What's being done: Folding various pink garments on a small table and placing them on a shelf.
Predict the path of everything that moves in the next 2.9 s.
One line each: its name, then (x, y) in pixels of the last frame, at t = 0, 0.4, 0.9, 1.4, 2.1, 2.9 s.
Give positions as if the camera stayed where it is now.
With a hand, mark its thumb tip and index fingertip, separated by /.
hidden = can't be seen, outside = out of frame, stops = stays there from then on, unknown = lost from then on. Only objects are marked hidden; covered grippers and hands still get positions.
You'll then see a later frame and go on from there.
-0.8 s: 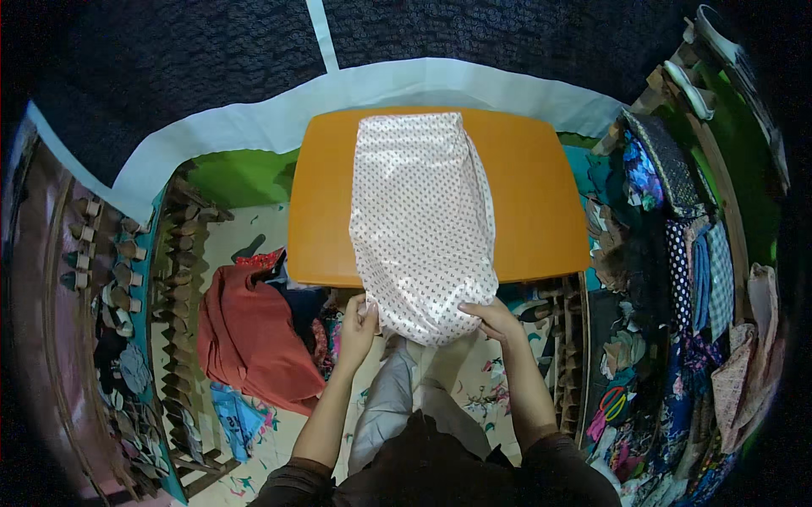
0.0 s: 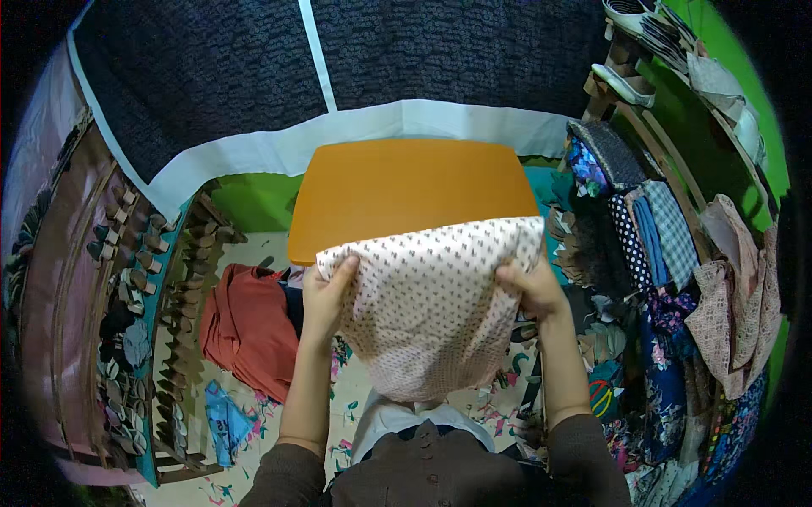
pale pink patterned satin garment: (429, 304) (425, 240) (416, 210) (408, 208) stops
left hand: (350, 263)/(357, 259) (360, 175)/(359, 179) (368, 139)/(365, 144) (404, 187)/(399, 170) (394, 247)/(387, 228) (356, 292)/(342, 281)
right hand: (499, 271)/(496, 240) (479, 160)/(474, 157) (455, 139)/(453, 140) (416, 178)/(418, 165) (431, 229)/(434, 215) (481, 284)/(495, 279)

